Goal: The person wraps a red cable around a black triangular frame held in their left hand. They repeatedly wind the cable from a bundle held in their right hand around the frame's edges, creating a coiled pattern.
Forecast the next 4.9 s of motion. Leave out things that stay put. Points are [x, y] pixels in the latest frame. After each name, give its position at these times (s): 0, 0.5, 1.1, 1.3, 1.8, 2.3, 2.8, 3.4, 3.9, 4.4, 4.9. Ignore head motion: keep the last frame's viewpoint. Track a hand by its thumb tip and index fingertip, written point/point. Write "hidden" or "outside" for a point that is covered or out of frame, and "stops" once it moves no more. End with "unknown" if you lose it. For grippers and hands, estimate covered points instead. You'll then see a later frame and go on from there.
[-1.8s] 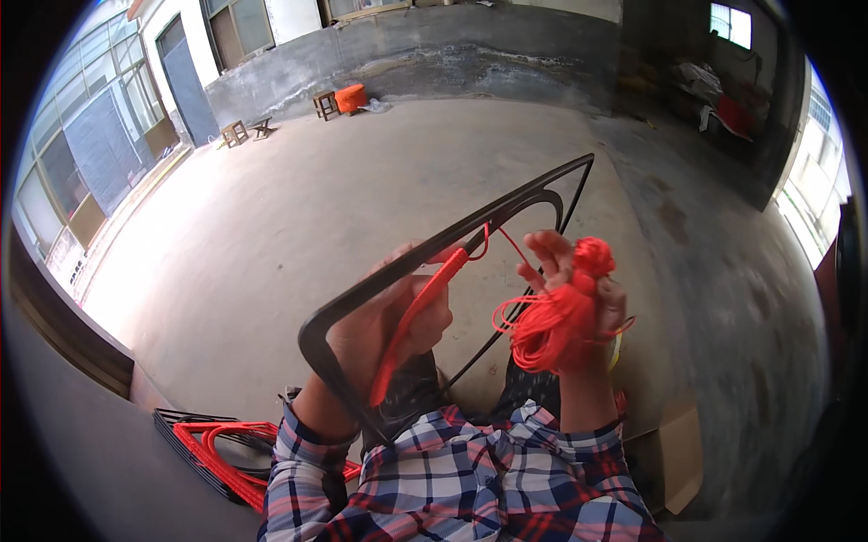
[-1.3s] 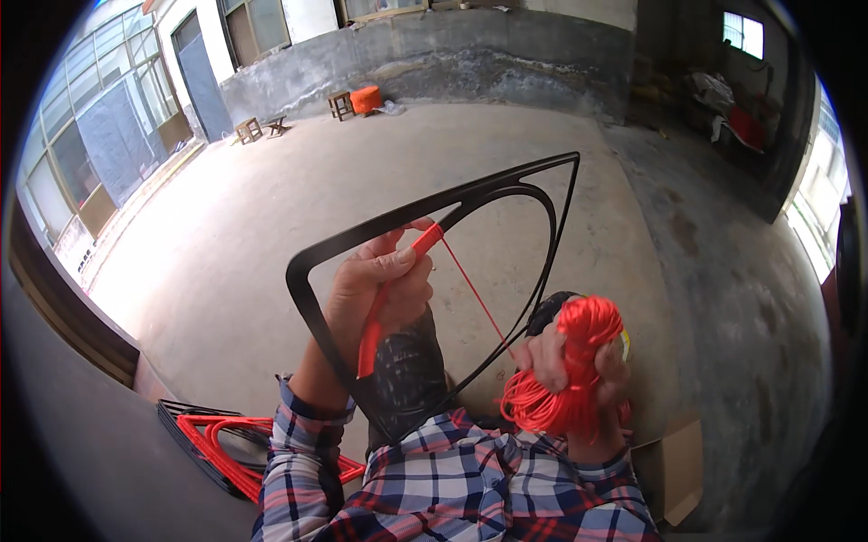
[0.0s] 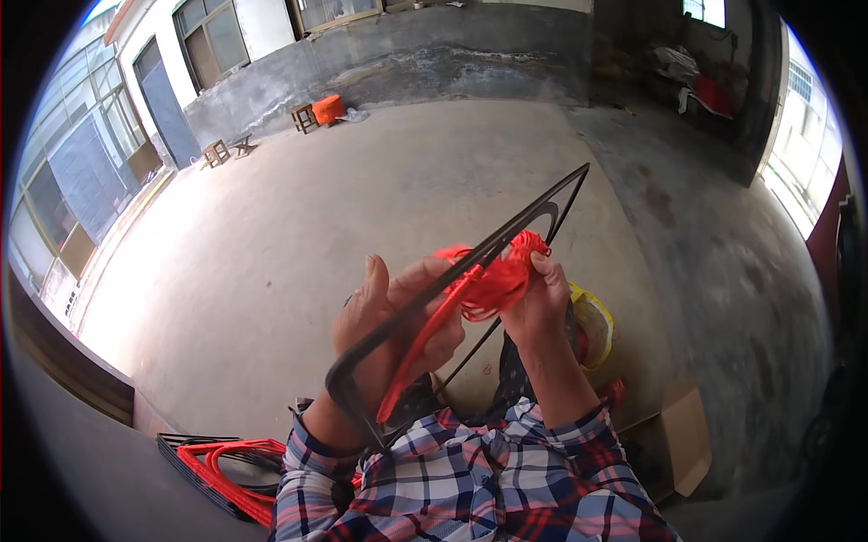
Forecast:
black triangular frame: [468, 264] [400, 237] [447, 254] [464, 259] [506, 287] [436, 238] [448, 243] [539, 331] [506, 304] [461, 241] [396, 228]
red cable bundle: [499, 280] [562, 342] [449, 328] [465, 316] [485, 233] [534, 353] [465, 350] [482, 342] [451, 289] [536, 280] [571, 311]
left hand: [367, 251]/[466, 264] [373, 282]/[400, 247] [337, 251]/[446, 247] [436, 282]/[462, 259] [385, 258]/[497, 275] [412, 283]/[433, 247] [344, 247]/[448, 252] [473, 327]/[460, 275] [409, 337]/[446, 286] [423, 312]/[450, 253] [350, 287]/[383, 247]
right hand: [542, 254]/[518, 245] [598, 278]/[554, 297] [444, 319]/[455, 262] [504, 275]/[497, 261] [535, 234]/[511, 226] [584, 320]/[527, 307] [476, 338]/[475, 279] [521, 235]/[466, 232] [502, 213]/[462, 209] [562, 232]/[525, 223] [601, 258]/[585, 258]

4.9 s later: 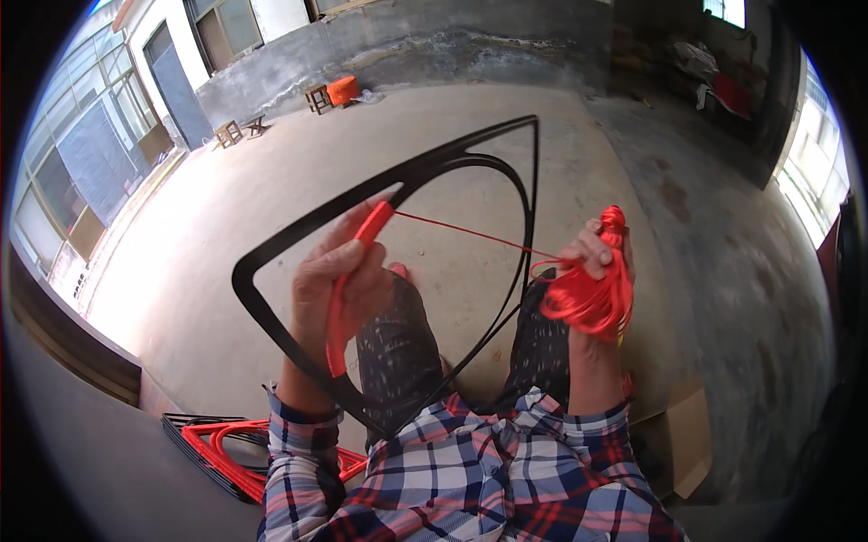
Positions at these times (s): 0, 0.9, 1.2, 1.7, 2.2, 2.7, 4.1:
black triangular frame: [407, 179] [462, 193] [487, 236] [567, 313] [411, 189] [362, 182] [525, 276]
red cable bundle: [594, 285] [452, 286] [485, 305] [501, 301] [618, 290] [606, 333] [485, 235]
left hand: [352, 240]/[392, 202] [352, 203]/[464, 197] [434, 252]/[472, 226] [439, 272]/[490, 267] [351, 228]/[409, 209] [321, 229]/[355, 202] [391, 213]/[500, 216]
right hand: [625, 230]/[610, 227] [443, 264]/[471, 221] [547, 236]/[523, 230] [546, 181]/[486, 187] [644, 225]/[625, 229] [636, 262]/[615, 279] [544, 184]/[505, 179]

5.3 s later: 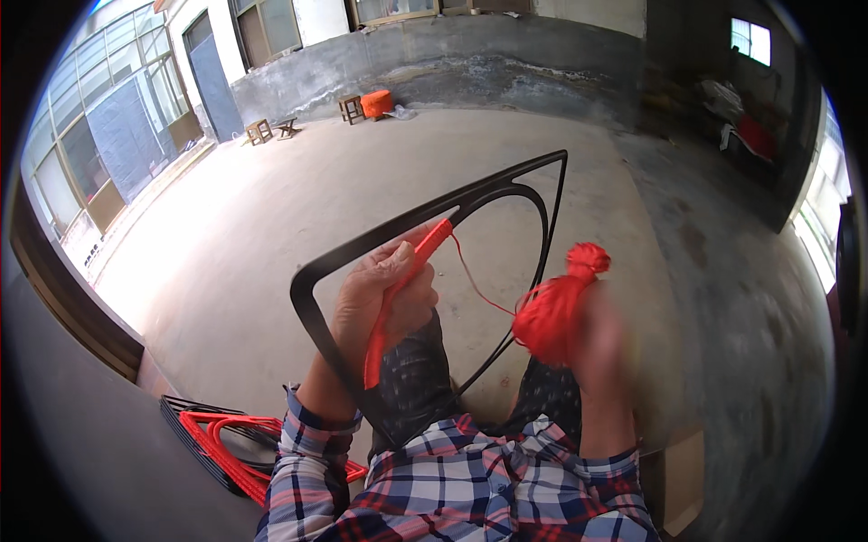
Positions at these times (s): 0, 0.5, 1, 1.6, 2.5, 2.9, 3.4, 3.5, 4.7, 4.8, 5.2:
black triangular frame: [441, 207] [503, 236] [562, 306] [458, 217] [515, 245] [556, 306] [549, 303] [526, 240] [509, 233] [512, 250] [558, 326]
red cable bundle: [559, 312] [500, 293] [515, 282] [610, 367] [511, 299] [531, 346] [531, 230] [554, 287] [511, 352] [505, 315] [507, 364]
left hand: [400, 235]/[443, 225] [456, 228]/[513, 238] [469, 265]/[527, 245] [423, 256]/[463, 232] [441, 226]/[515, 238] [509, 312]/[499, 269] [420, 235]/[515, 259] [480, 282]/[511, 262] [400, 228]/[499, 244] [417, 224]/[520, 242] [517, 318]/[522, 290]
right hand: [595, 288]/[570, 271] [528, 253]/[535, 235] [572, 228]/[536, 224] [672, 312]/[621, 327] [525, 263]/[530, 234] [589, 240]/[558, 243] [603, 224]/[569, 218] [610, 258]/[584, 250] [503, 339]/[505, 265] [499, 292]/[517, 241] [573, 268]/[539, 268]

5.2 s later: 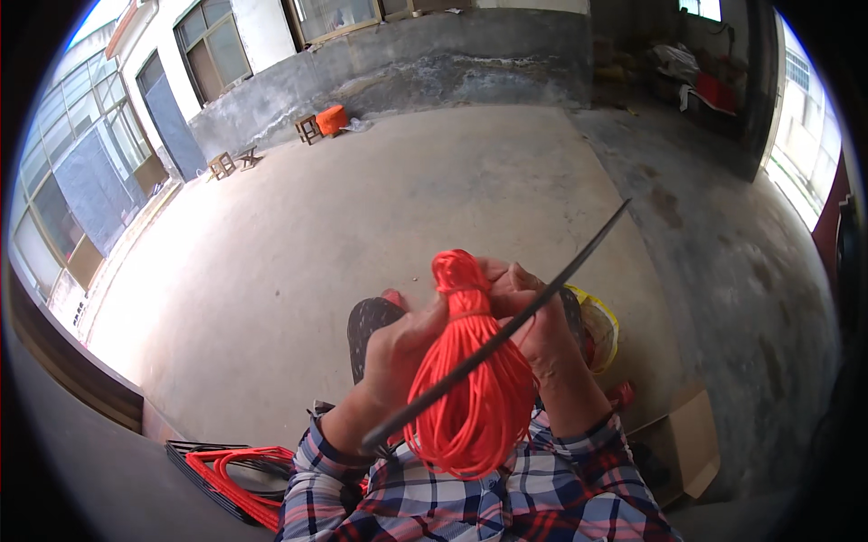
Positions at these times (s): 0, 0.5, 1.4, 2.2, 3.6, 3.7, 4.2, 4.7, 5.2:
black triangular frame: [513, 327] [492, 291] [438, 228] [525, 320] [423, 224] [438, 224] [465, 252] [523, 328] [496, 266]
red cable bundle: [468, 369] [484, 259] [513, 297] [480, 360] [497, 301] [482, 344] [465, 315] [463, 375] [512, 252]
left hand: [469, 326]/[473, 297] [361, 267]/[488, 273] [392, 263]/[439, 249] [460, 320]/[463, 286] [380, 268]/[422, 242] [378, 259]/[438, 246] [390, 252]/[480, 252] [433, 312]/[443, 280] [409, 312]/[480, 282]
right hand: [521, 269]/[488, 273] [543, 239]/[520, 235] [542, 279]/[521, 239] [521, 252]/[453, 270] [529, 282]/[499, 252] [491, 359]/[465, 276] [455, 298]/[476, 272] [493, 257]/[436, 280] [558, 238]/[518, 222]

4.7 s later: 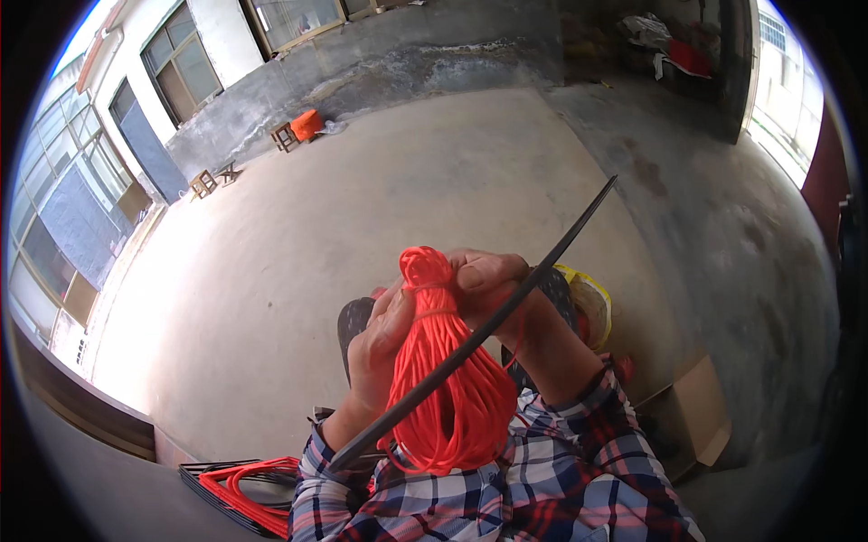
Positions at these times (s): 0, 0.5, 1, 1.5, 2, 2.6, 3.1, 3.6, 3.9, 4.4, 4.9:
black triangular frame: [499, 318] [463, 262] [419, 252] [378, 235] [373, 233] [409, 239] [476, 288] [458, 270] [400, 241] [341, 236] [405, 243]
red cable bundle: [445, 369] [487, 242] [492, 297] [489, 263] [452, 308] [423, 340] [431, 357] [449, 250] [578, 279] [580, 304] [481, 267]
left hand: [410, 311]/[418, 278] [381, 316]/[452, 278] [380, 316]/[409, 265] [347, 299]/[379, 253] [337, 288]/[375, 254] [316, 261]/[410, 250] [423, 314]/[413, 285] [341, 271]/[454, 270] [350, 294]/[398, 259] [304, 293]/[332, 258] [399, 346]/[385, 264]
right hand: [458, 254]/[408, 281] [531, 224]/[490, 212] [555, 238]/[506, 253] [560, 218]/[516, 227] [481, 287]/[451, 241] [420, 344]/[425, 299] [503, 255]/[461, 268] [509, 244]/[485, 235] [610, 226]/[589, 234] [593, 253]/[570, 268] [484, 224]/[473, 221]

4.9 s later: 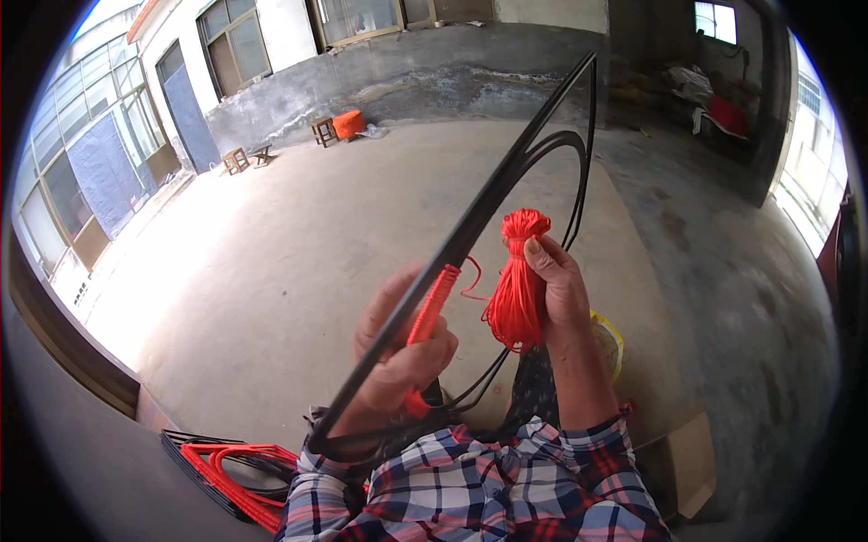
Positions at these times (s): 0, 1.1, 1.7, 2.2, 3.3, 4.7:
black triangular frame: [458, 244] [377, 309] [391, 302] [406, 303] [454, 221] [472, 267]
red cable bundle: [518, 285] [440, 344] [430, 340] [437, 330] [510, 306] [480, 314]
left hand: [434, 347]/[433, 262] [381, 365]/[379, 322] [382, 355]/[386, 325] [399, 353]/[390, 324] [407, 263]/[445, 240] [383, 231]/[488, 242]
right hand: [528, 243]/[516, 239] [447, 298]/[433, 296] [408, 329]/[413, 316] [420, 340]/[421, 332] [520, 260]/[517, 250] [458, 300]/[491, 270]

